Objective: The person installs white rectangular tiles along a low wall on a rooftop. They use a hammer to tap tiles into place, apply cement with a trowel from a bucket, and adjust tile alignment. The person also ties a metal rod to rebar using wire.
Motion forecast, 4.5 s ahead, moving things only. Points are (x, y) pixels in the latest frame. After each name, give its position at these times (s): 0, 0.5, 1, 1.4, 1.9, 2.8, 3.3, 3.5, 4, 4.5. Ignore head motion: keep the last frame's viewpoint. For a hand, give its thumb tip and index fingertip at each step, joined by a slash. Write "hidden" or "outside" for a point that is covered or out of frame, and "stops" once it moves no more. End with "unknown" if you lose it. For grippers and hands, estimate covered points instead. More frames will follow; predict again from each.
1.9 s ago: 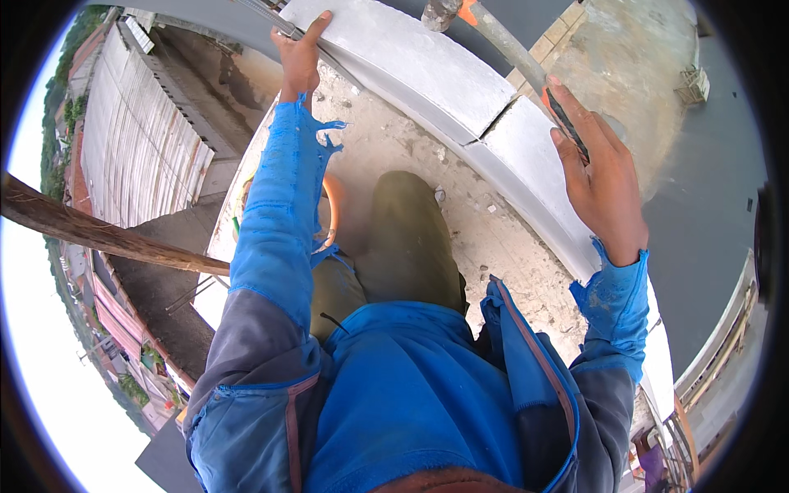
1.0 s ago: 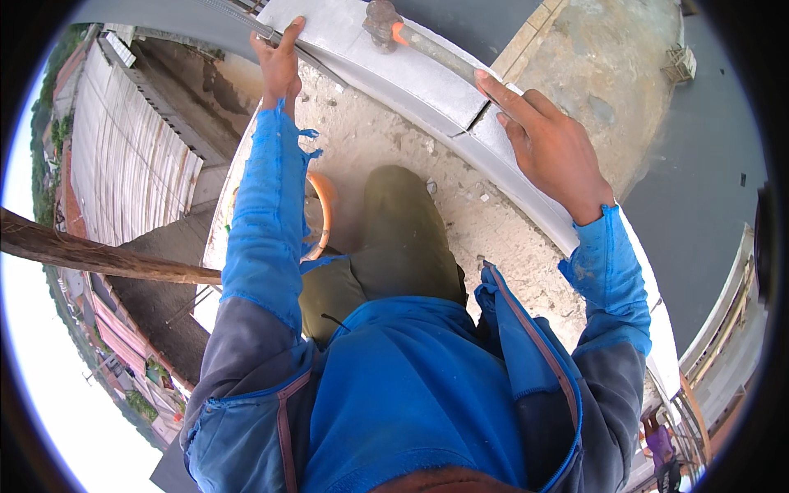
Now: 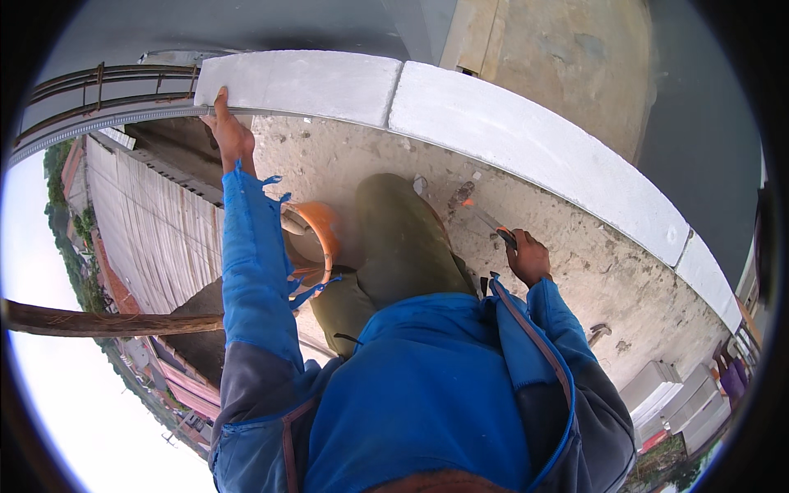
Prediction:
hammer with orange and grey handle: (486, 218) (489, 222) (483, 220) (469, 200) (461, 201) (458, 196) (468, 252) stops
trowel with wooden handle: (293, 226) (293, 226) (293, 226) (293, 226) (293, 226) (293, 226) (293, 226) (293, 226) (307, 227) (268, 188)
orange mortar bucket with yellow and green handle: (300, 246) (300, 246) (300, 246) (300, 246) (300, 246) (300, 246) (300, 246) (300, 246) (300, 246) (279, 245)
left hand: (228, 90)/(205, 94) (302, 228)/(289, 208) (314, 314)/(305, 303) (325, 311)/(316, 298) (325, 312)/(318, 300) (320, 306)/(314, 295) (283, 284)/(285, 272) (291, 279)/(296, 266) (289, 280)/(292, 266) (237, 240)/(248, 230)
right hand: (509, 247)/(515, 237) (498, 242)/(504, 229) (490, 227)/(502, 220) (463, 188)/(476, 171) (458, 188)/(473, 173) (465, 191)/(482, 172) (469, 221)/(473, 212) (339, 228)/(331, 221) (308, 225)/(305, 220) (280, 188)/(276, 182)

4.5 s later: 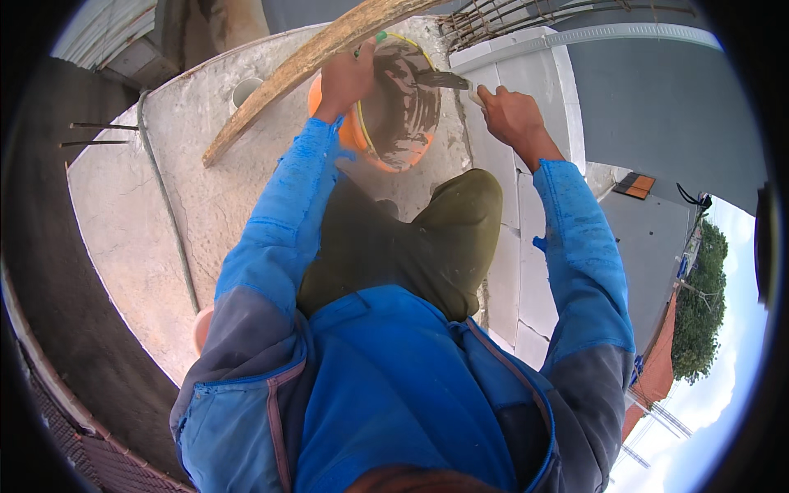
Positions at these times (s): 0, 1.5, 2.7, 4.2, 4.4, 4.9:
trowel with wooden handle: (470, 88) (328, 130) (572, 207) (522, 194) (536, 229) (545, 187)
orange mortar bucket with yellow and green handle: (385, 104) (353, 115) (347, 97) (344, 106) stops
left hand: (370, 45)/(363, 53) (283, 83)/(300, 90) (288, 68)/(292, 76) (503, 153)/(528, 154) stops
right hand: (492, 109)/(483, 98) (328, 131)/(318, 139) (558, 217)/(560, 206) (498, 205)/(519, 203) (519, 229)/(526, 222) (549, 196)/(536, 188)

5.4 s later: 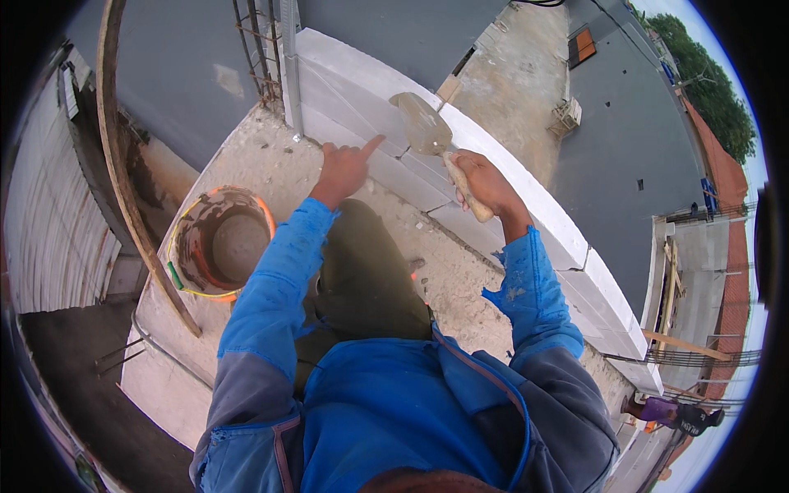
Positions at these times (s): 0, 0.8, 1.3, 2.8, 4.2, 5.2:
trowel with wooden handle: (445, 153) (488, 156) (477, 187) (262, 241) (482, 136) (476, 150)
left hand: (363, 168)/(380, 136) (370, 165)/(385, 131) (386, 168)/(396, 133) (267, 328)/(253, 318) (266, 323)/(251, 313) (270, 322)/(254, 313)
right hand: (455, 157)/(445, 169) (503, 153)/(492, 168) (495, 213)/(478, 208) (272, 230)/(278, 242) (493, 135)/(487, 143) (490, 146)/(478, 161)

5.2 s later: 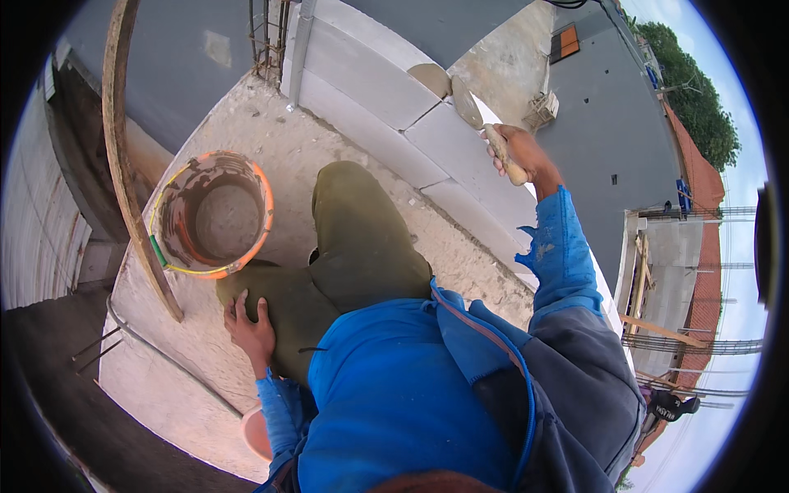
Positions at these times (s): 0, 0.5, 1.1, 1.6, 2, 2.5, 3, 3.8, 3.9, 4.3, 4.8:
trowel with wooden handle: (485, 128) (435, 88) (428, 78) (417, 80) (371, 106) (386, 55) (336, 140) (435, 77) (441, 81) (480, 108) (488, 116)
right hand: (498, 126)/(485, 139) (444, 81)/(432, 97) (437, 74)/(423, 89) (397, 90)/(411, 83) (349, 125)/(375, 114) (391, 54)/(368, 54) (344, 138)/(330, 150) (446, 73)/(443, 75) (452, 75)/(449, 79) (492, 107)/(488, 115) (498, 119)/(493, 120)

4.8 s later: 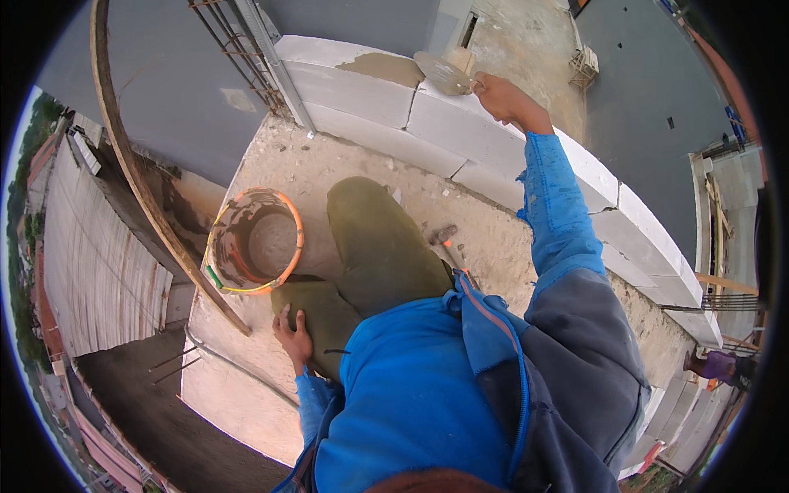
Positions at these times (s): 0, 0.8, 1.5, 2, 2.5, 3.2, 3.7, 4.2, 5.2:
trowel with wooden handle: (472, 88) (514, 145) (385, 159) (285, 242) stops
left hand: (300, 315)/(286, 306) (300, 315)/(287, 307) (301, 315)/(288, 308) (280, 292)/(275, 288) (255, 79)/(260, 80) (249, 73)/(254, 76) (252, 76)/(250, 74) (243, 59)/(248, 53) (245, 42)/(259, 50)
right hand: (479, 86)/(479, 90) (522, 143)/(529, 154) (388, 170)/(398, 163) (311, 212)/(308, 194) (289, 90)/(288, 87) (267, 74)/(265, 71) (270, 78)/(270, 73) (264, 68)/(264, 68) (265, 59)/(265, 55)

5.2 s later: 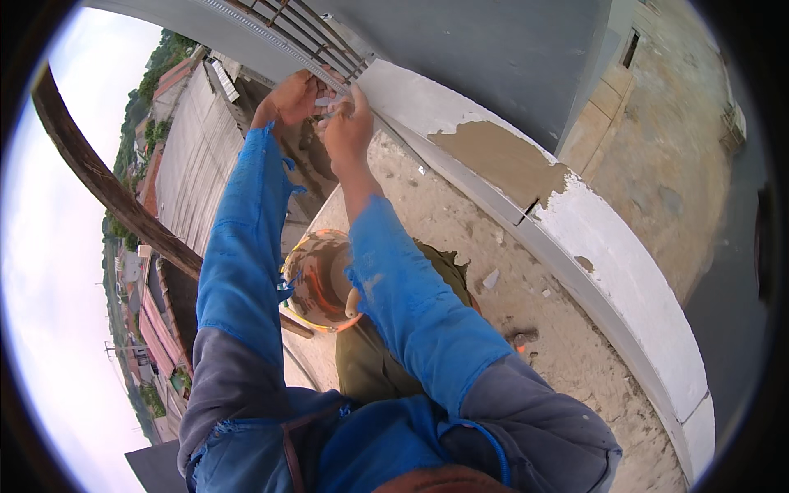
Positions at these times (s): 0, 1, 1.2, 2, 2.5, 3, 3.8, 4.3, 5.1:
thin white guide string: (487, 185) (479, 150) (481, 131) (525, 115) (518, 115) (501, 116) (465, 62) (637, 181) (675, 234)
left hand: (319, 71)/(339, 83) (280, 63)/(290, 68) (262, 56)/(272, 60) (256, 68)/(263, 72) (269, 86)/(287, 86) (306, 55)/(329, 53) (292, 46)/(311, 55) (305, 21)/(327, 24) (302, 43)/(315, 32)
right hand: (340, 103)/(345, 91) (294, 137)/(295, 127) (301, 130)/(299, 125) (309, 121)/(305, 115) (288, 114)/(291, 109) (296, 111)/(312, 108) outside outside (315, 3)/outside

